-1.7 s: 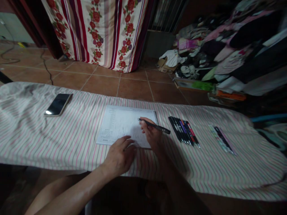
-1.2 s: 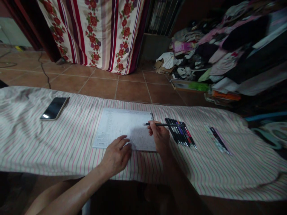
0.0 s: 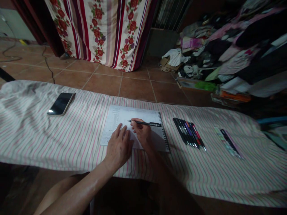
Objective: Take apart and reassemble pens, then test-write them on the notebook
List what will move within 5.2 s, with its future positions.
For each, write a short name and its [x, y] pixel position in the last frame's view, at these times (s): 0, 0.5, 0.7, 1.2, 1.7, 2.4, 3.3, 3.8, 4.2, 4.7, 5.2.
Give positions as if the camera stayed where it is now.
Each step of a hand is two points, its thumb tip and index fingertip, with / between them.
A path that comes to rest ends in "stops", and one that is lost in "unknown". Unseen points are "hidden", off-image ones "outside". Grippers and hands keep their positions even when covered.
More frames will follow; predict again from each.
black pen: [145, 123] [144, 124] [144, 124] [143, 125] [143, 125] [153, 122] [161, 121] [169, 122] [169, 122] [177, 124] [180, 127]
left hand: [131, 140]/[130, 133] [130, 140]/[130, 132] [130, 140]/[131, 132] [130, 140]/[131, 132] [130, 140]/[130, 131] [130, 140]/[130, 132] [133, 135]/[134, 133] [142, 134]/[144, 133] [145, 135]/[148, 134] [150, 139]/[152, 137] [151, 141]/[152, 138]
right hand: [133, 121]/[131, 120] [132, 122]/[131, 121] [131, 122]/[130, 121] [131, 122]/[130, 121] [131, 123]/[130, 122] [139, 119]/[137, 122] [152, 123]/[149, 129] [160, 125]/[156, 129] [165, 128]/[162, 126] [176, 130]/[169, 132] [183, 134]/[181, 133]

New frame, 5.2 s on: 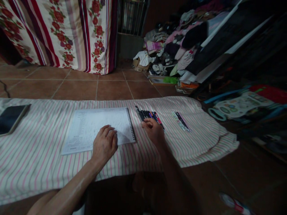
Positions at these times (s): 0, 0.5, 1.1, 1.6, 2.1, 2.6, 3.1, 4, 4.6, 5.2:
black pen: [141, 116] [158, 116] [164, 118] [161, 118] [161, 117] [162, 118] [161, 119] stops
right hand: [143, 122]/[144, 122] [160, 121]/[160, 121] [166, 123]/[166, 123] [165, 123]/[165, 123] [165, 122]/[165, 122] [165, 123]/[166, 123] [164, 124]/[164, 123] [163, 124]/[162, 122] stops

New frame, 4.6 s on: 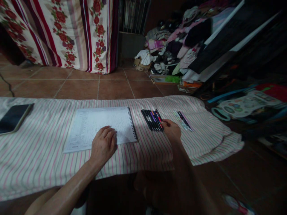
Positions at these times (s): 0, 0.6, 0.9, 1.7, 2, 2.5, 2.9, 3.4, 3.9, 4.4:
smartphone in a light case: [15, 118] [15, 118] [15, 118] [15, 118] [15, 118] [15, 118] [17, 118] [15, 121] [21, 124] [88, 114]
left hand: [115, 136]/[117, 132] [115, 136]/[118, 133] [114, 136]/[116, 133] [77, 126]/[82, 123] [39, 125]/[42, 123] [19, 124]/outside [22, 124]/outside [23, 125]/outside [12, 133]/[15, 135] [77, 130]/[78, 128]
right hand: [163, 123]/[162, 121] [163, 122]/[162, 121] [162, 122]/[162, 121] [140, 115]/[140, 111] [129, 117]/[128, 113] [129, 116]/[128, 113] [127, 116]/[126, 114] [128, 116]/[125, 113] [124, 116]/[120, 114] [116, 116]/[115, 110]

